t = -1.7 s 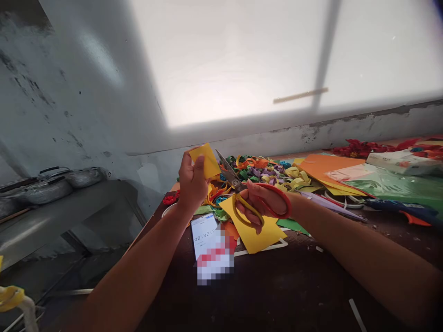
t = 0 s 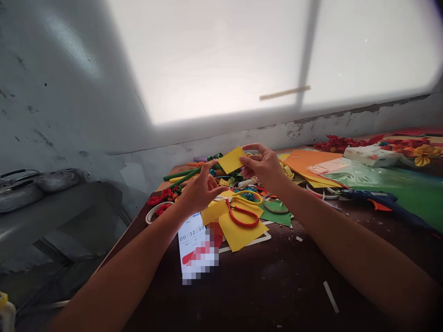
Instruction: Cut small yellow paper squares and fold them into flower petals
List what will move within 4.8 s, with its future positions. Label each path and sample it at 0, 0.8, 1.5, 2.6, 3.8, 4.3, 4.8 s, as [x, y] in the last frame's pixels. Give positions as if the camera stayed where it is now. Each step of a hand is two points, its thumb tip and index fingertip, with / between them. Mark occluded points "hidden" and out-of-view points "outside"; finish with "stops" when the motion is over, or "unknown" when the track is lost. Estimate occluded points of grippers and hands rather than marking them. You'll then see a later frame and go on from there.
small yellow paper square: [232, 160] [224, 167] [223, 170] [227, 166] [223, 160] [216, 160] [216, 161]
left hand: [228, 188]/[223, 175] [223, 171]/[213, 178] [227, 171]/[219, 170] [230, 172]/[227, 176] [224, 177]/[219, 162] [227, 175]/[219, 171] [228, 172]/[204, 154]
right hand: [235, 157]/[241, 154] [225, 169]/[242, 170] [224, 169]/[236, 164] [223, 173]/[227, 156] [230, 169]/[222, 164] [227, 173]/[225, 171] [224, 172]/[229, 170]

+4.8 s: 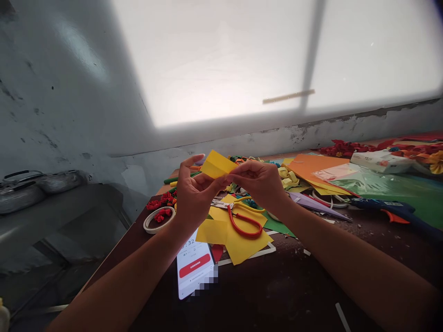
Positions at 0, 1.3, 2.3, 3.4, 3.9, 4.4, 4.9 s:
small yellow paper square: [217, 166] [218, 173] [222, 173] [223, 179] [221, 166] [226, 168] [227, 167]
left hand: [231, 178]/[205, 159] [232, 176]/[208, 156] [235, 181]/[208, 158] [237, 186]/[213, 157] [226, 176]/[224, 187] [224, 176]/[225, 189] [222, 176]/[224, 195]
right hand: [226, 179]/[231, 177] [229, 177]/[228, 159] [229, 177]/[228, 155] [240, 162]/[239, 147] [231, 174]/[226, 172] [231, 187]/[220, 186] [223, 184]/[228, 188]

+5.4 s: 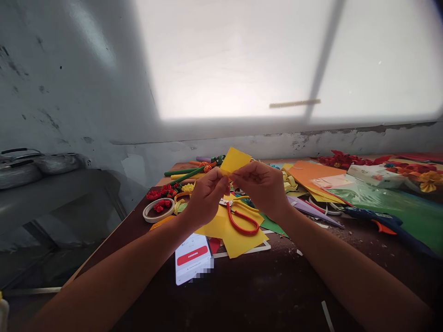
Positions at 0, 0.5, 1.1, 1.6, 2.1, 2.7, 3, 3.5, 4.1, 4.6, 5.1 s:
small yellow paper square: [235, 161] [231, 166] [232, 165] [221, 174] [226, 174] [228, 167] [223, 167] [224, 169] [224, 168] [226, 171] [226, 165]
left hand: [230, 178]/[227, 190] [224, 169]/[224, 191] [229, 172]/[221, 190] [219, 160]/[216, 169] [224, 162]/[217, 164] [234, 174]/[221, 154] [234, 173]/[218, 154] [238, 179]/[221, 156] [238, 178]/[220, 154] [237, 182]/[223, 150] [226, 168]/[223, 185]
right hand: [228, 179]/[237, 179] [227, 178]/[241, 157] [255, 154]/[262, 136] [233, 188]/[223, 177] [232, 188]/[224, 188] [229, 179]/[236, 175] [230, 179]/[233, 173] [230, 177]/[235, 170] [230, 178]/[234, 169] [234, 173]/[235, 156] [229, 180]/[236, 176]

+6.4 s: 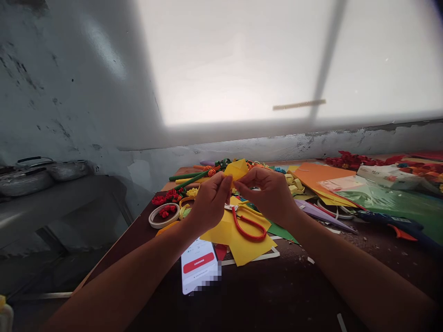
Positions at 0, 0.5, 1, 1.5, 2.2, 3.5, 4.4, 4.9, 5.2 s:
small yellow paper square: [236, 171] [237, 169] [243, 177] [237, 171] [237, 172] [233, 182] [233, 177] [240, 185] [236, 187]
left hand: [232, 176]/[229, 195] [231, 178]/[229, 193] [238, 184]/[228, 179] [241, 188]/[235, 186] [241, 187]/[229, 189] [240, 189]/[227, 160] [236, 179]/[230, 164] [242, 186]/[236, 190] [239, 179]/[233, 180]
right hand: [234, 185]/[239, 189] [233, 185]/[250, 177] [244, 169]/[246, 171] [240, 186]/[242, 179] [239, 183]/[242, 181] [235, 186]/[232, 175] [232, 188]/[235, 184] [238, 175]/[240, 178] [236, 182]/[236, 181]

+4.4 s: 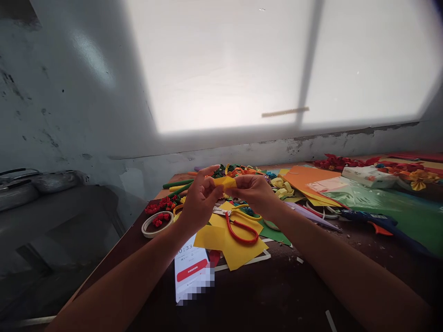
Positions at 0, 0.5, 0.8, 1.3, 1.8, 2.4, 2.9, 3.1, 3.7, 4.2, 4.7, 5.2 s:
small yellow paper square: [225, 184] [231, 191] [228, 193] [224, 192] [225, 185] [226, 182] [222, 184] [224, 183] [225, 182] [224, 183] [225, 185] [229, 185]
left hand: [227, 186]/[221, 171] [234, 192]/[228, 197] [229, 186]/[225, 187] [226, 190]/[223, 191] [231, 195]/[224, 195] [232, 191]/[221, 192] [229, 189]/[222, 184] [229, 192]/[226, 190] [229, 188]/[225, 185] [226, 184]/[221, 184] [227, 190]/[225, 190] [228, 188]/[226, 187]
right hand: [223, 194]/[227, 190] [229, 182]/[232, 185] [228, 188]/[228, 187] [228, 198]/[228, 199] [227, 194]/[232, 188] [227, 189]/[234, 188] [229, 185]/[229, 184] [230, 185]/[229, 181] [228, 188]/[227, 183] [229, 186]/[227, 183] [228, 188]/[230, 185] [227, 187]/[232, 187]

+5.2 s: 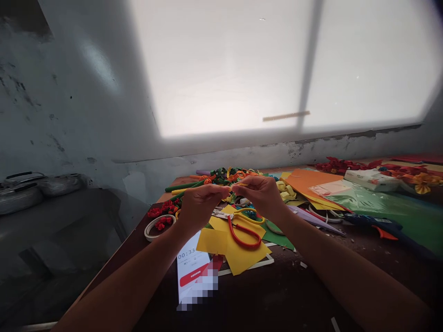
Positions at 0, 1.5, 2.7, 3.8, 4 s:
small yellow paper square: [230, 188] [169, 225] hidden hidden hidden
small yellow paper square: [212, 241] [212, 241] [221, 220] [207, 218] [207, 217]
left hand: [229, 192]/[228, 190] [165, 226]/[175, 222] [215, 231]/[219, 228] [211, 222]/[196, 213] [210, 219]/[200, 209]
right hand: [229, 190]/[233, 190] [221, 214]/[225, 223] [225, 209]/[220, 205] [214, 212]/[224, 211] [214, 215]/[223, 210]

